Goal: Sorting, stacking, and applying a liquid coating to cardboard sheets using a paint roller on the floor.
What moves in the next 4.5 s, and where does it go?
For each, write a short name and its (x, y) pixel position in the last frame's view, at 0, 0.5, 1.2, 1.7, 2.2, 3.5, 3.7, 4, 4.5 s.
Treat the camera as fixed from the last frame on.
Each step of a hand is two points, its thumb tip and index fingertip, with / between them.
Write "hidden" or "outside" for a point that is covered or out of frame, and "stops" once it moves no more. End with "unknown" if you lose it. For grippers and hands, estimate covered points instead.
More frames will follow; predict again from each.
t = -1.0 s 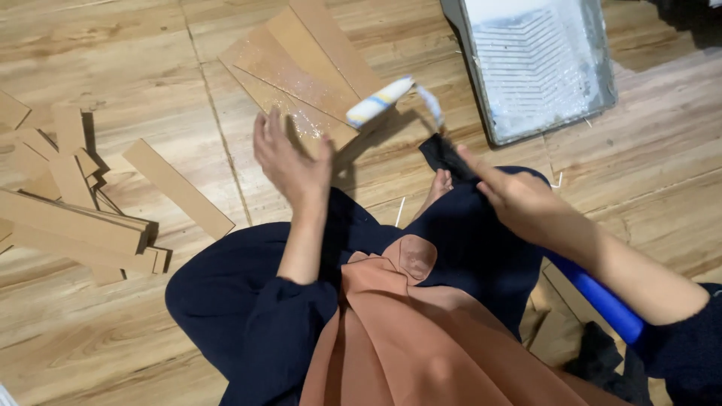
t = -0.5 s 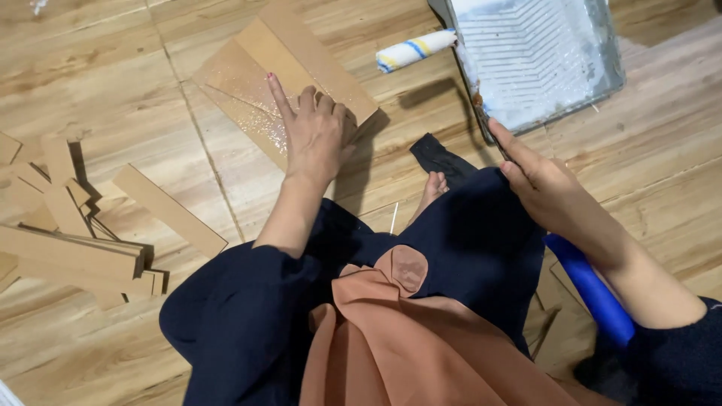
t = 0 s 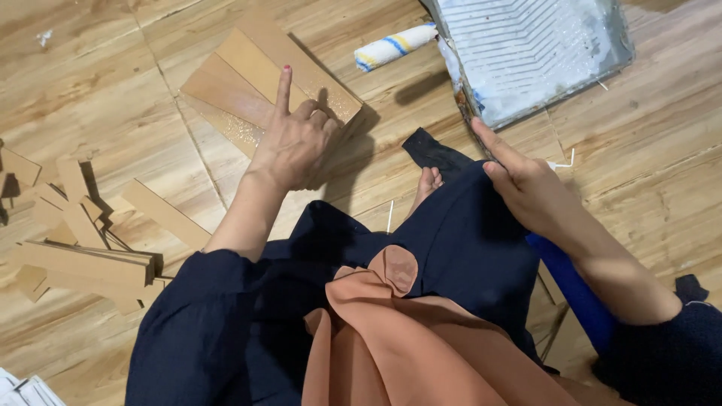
paint roller with blue handle: (465, 107) (480, 99) (468, 97) (415, 94) (515, 60) (296, 188) (264, 167) (328, 212) (269, 169)
glue-coated cardboard strip: (243, 101) (278, 95) (275, 85) stops
left hand: (319, 140)/(326, 133) (331, 143)/(324, 156) (330, 133)/(327, 143) (329, 137)/(328, 137) (340, 149)/(303, 131) (303, 206)/(229, 180) (303, 211)/(232, 184) (302, 211)/(232, 185) (307, 214)/(249, 182)
right hand: (490, 164)/(475, 120) (491, 158)/(471, 112) (484, 158)/(462, 112) (457, 152)/(435, 107) (537, 96)/(525, 64) (393, 203)/(347, 182) (360, 196)/(322, 160) (412, 233)/(369, 203) (355, 192)/(318, 158)

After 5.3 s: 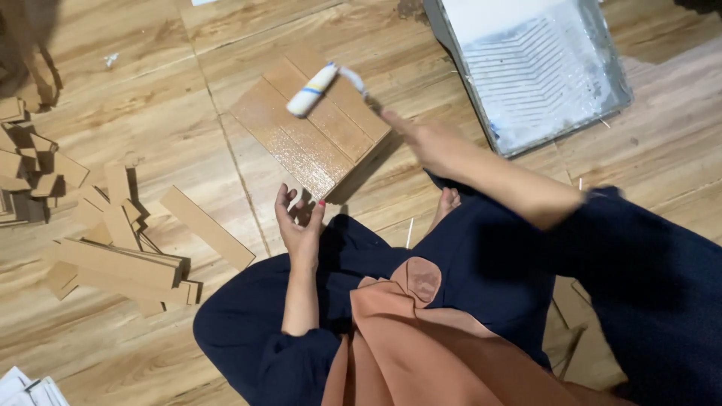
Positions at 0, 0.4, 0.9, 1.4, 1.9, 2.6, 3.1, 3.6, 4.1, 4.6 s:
paint roller with blue handle: (373, 104) (323, 74) (531, 46) (553, 103) (550, 123) (550, 123) (550, 123) (550, 123) (562, 108) (559, 69)
glue-coated cardboard sheet: (312, 122) (312, 122) (312, 122) (312, 122) (312, 123) (278, 154) outside outside hidden hidden
glue-coated cardboard strip: (319, 113) (319, 113) (319, 113) (319, 113) (316, 112) (283, 146) outside hidden hidden hidden
left hand: (325, 203)/(284, 187) (324, 201)/(289, 187) (304, 197)/(280, 181) (313, 186)/(294, 175) (307, 187)/(296, 179) (266, 222)/(263, 215) (25, 263)/(10, 263) (47, 256)/(32, 261) (261, 212)/(231, 190) (284, 218)/(261, 200)
right hand: (406, 134)/(381, 112) (365, 116)/(342, 92) (545, 73)/(541, 41) (560, 107)/(570, 100) (392, 135)/(389, 126) (388, 163)/(379, 160) (387, 164)/(383, 161) unknown

